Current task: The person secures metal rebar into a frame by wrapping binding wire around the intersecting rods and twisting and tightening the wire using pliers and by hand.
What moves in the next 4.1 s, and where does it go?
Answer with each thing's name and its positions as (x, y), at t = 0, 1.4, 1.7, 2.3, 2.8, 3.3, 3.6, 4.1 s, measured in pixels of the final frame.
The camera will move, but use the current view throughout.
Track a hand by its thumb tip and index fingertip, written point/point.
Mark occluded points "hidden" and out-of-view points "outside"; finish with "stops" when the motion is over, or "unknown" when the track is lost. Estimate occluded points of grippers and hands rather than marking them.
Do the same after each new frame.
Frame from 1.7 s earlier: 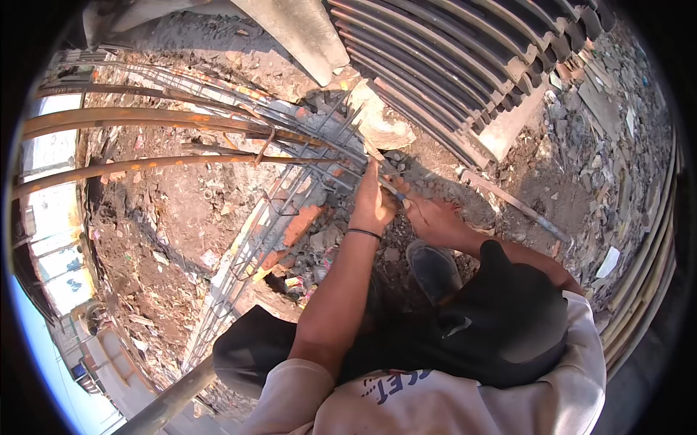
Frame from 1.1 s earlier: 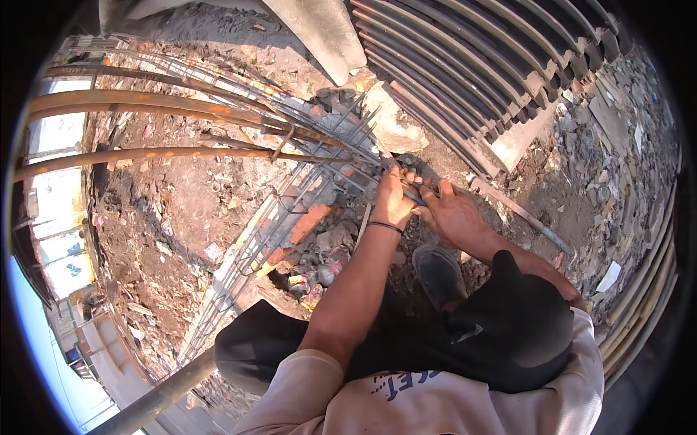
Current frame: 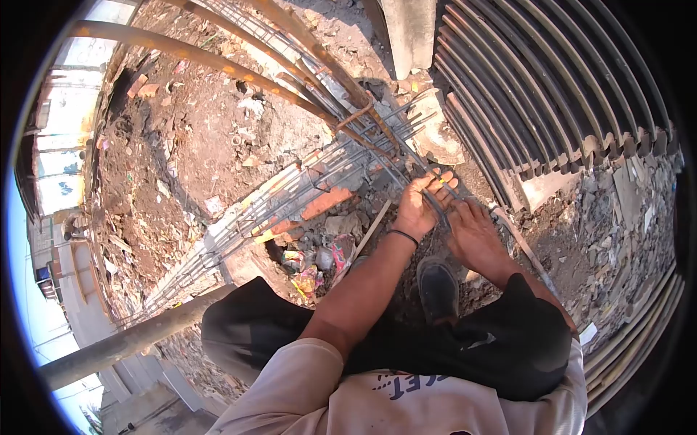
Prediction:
blue-handled metal pliers: (439, 203) (435, 206) (436, 200) (469, 212) (500, 239) (503, 226) (498, 227) hidden
left hand: (427, 173)/(437, 172) (410, 185)/(440, 198) (409, 183)/(438, 191) (418, 182)/(445, 196) (427, 184)/(446, 203) (447, 199)/(432, 215) (448, 199)/(432, 235) (448, 183)/(441, 194)
right hand: (453, 233)/(455, 218) (445, 215)/(438, 220) (448, 217)/(439, 216) (477, 229)/(468, 228) (504, 248)/(491, 246) (509, 226)/(494, 236) (500, 241)/(502, 248) (480, 217)/(485, 225)

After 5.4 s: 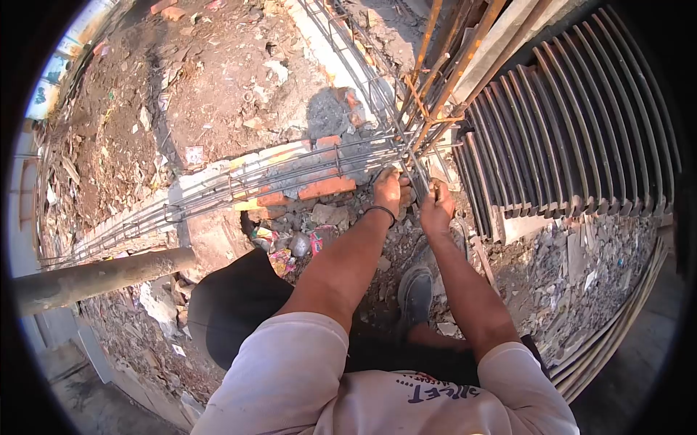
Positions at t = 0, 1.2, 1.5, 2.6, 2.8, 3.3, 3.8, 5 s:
thin binding wire: (412, 181) (411, 169) (409, 164) (408, 166) stops
right hand: (431, 189)/(430, 182) (425, 176)/(426, 161) (424, 170)/(423, 158) (421, 166)/(416, 168) (420, 167)/(417, 169) (419, 168)/(418, 165) (423, 166)/(419, 169) (413, 170)/(412, 169)

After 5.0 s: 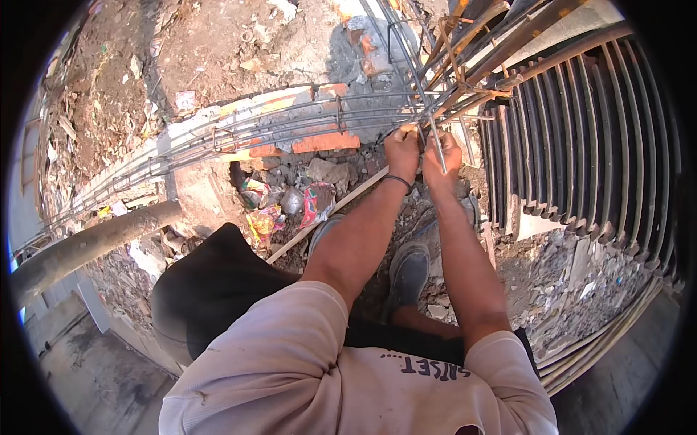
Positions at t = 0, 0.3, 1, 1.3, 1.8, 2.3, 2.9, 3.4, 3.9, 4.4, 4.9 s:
thin binding wire: (420, 130) (421, 130) (423, 133) (421, 135) (432, 138) (431, 144) (432, 149) (425, 160) (434, 162) (433, 135) (432, 137)
left hand: (415, 131)/(420, 130) (418, 135)/(420, 130) (426, 133)/(426, 137) (415, 134)/(418, 134) (431, 132)/(436, 136) (423, 129)/(427, 134) (426, 129)/(427, 134) (427, 132)/(428, 139) (424, 130)/(431, 138) (432, 126)/(427, 130) (429, 133)/(427, 140)
right hand: (430, 138)/(429, 135) (428, 135)/(430, 130) (439, 143)/(447, 131) (436, 144)/(435, 131) (438, 161)/(439, 150) (441, 154)/(449, 139) (441, 167)/(448, 157) (426, 204)/(426, 190) (436, 218)/(435, 205) (470, 263)/(478, 258) (485, 246)/(492, 245)

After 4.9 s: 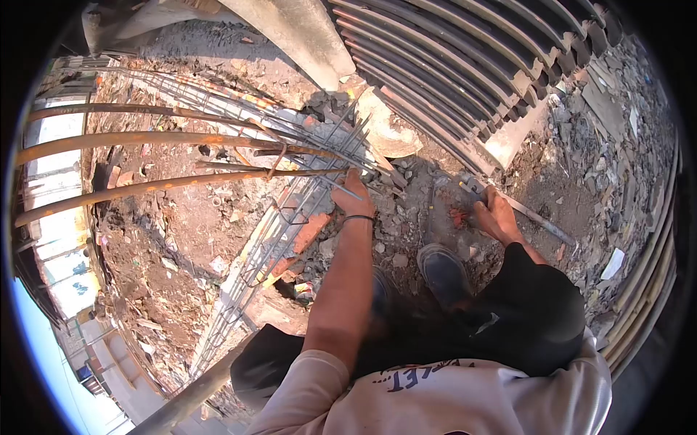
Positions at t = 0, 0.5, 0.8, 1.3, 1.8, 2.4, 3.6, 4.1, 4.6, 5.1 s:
blue-handled metal pliers: (477, 194) (458, 249) (444, 271) (415, 195) (394, 189) (393, 192) (393, 193) (398, 203) (399, 192) (402, 197)
thin binding wire: (355, 171) (352, 177) (347, 178) (345, 181) (344, 182) (347, 182) (361, 192) hidden hidden hidden
left hand: (351, 170)/(354, 176) (351, 173)/(354, 184) (349, 180)/(347, 174) (346, 181)/(345, 172) (348, 181)/(349, 180) (346, 182)/(350, 177) (373, 208)/(363, 192) (371, 198)/(386, 202) (378, 169)/(383, 170) (366, 168)/(378, 169)
right hand: (473, 205)/(486, 195) (466, 254)/(469, 249) (457, 288)/(463, 278) (427, 207)/(431, 200) (403, 198)/(411, 195) (404, 203)/(406, 194) (402, 197)/(407, 191) (402, 195)/(405, 198) (407, 203)/(413, 196) (411, 190)/(411, 194)

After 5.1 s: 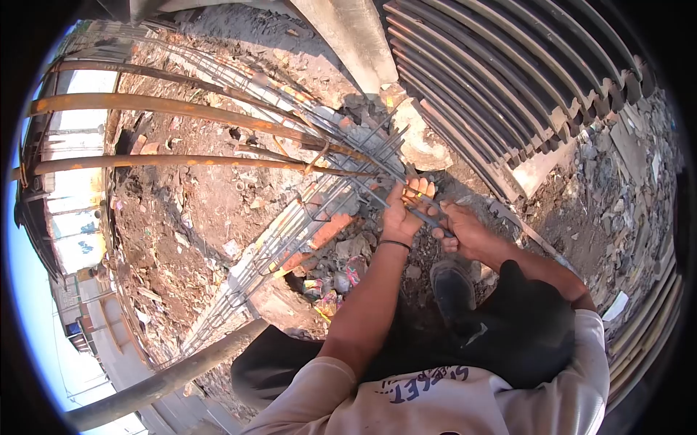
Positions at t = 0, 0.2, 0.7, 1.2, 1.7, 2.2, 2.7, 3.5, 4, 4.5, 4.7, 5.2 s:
right hand: (438, 206)/(436, 209) (440, 219)/(446, 206) (443, 211)/(440, 213) (435, 209)/(434, 213) (427, 220)/(426, 214) (434, 217)/(435, 208) (438, 216)/(440, 204) (437, 210)/(441, 197) (436, 212)/(442, 197) (434, 213)/(434, 219) (433, 210)/(437, 199) (435, 217)/(444, 186)

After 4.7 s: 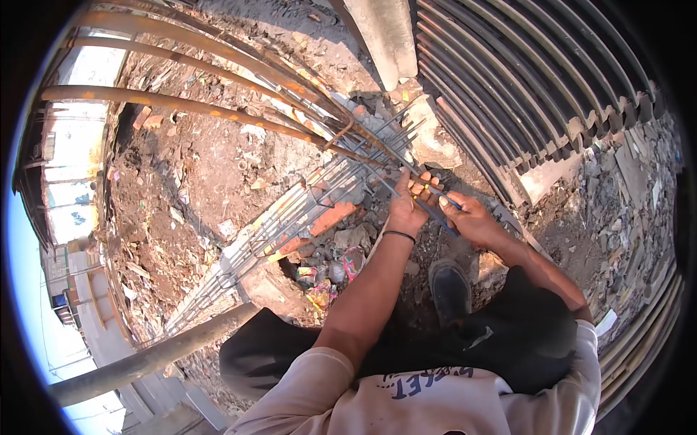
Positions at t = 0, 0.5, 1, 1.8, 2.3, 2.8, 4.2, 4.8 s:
blue-handled metal pliers: (438, 203) (437, 195) (432, 193) (442, 200) (436, 198) (440, 197) (487, 223) (464, 222)
left hand: (402, 171)/(418, 176) (408, 169)/(423, 172) (407, 168)/(426, 180) (408, 169)/(427, 173) (411, 170)/(423, 180) (412, 170)/(426, 177) (453, 232)/(451, 236) (428, 245)/(432, 255)
right hand: (443, 204)/(447, 195) (444, 212)/(455, 182) (442, 207)/(454, 201) (459, 187)/(457, 191) (448, 216)/(455, 201) (451, 213)/(459, 202) (490, 225)/(485, 238) (465, 230)/(463, 224)

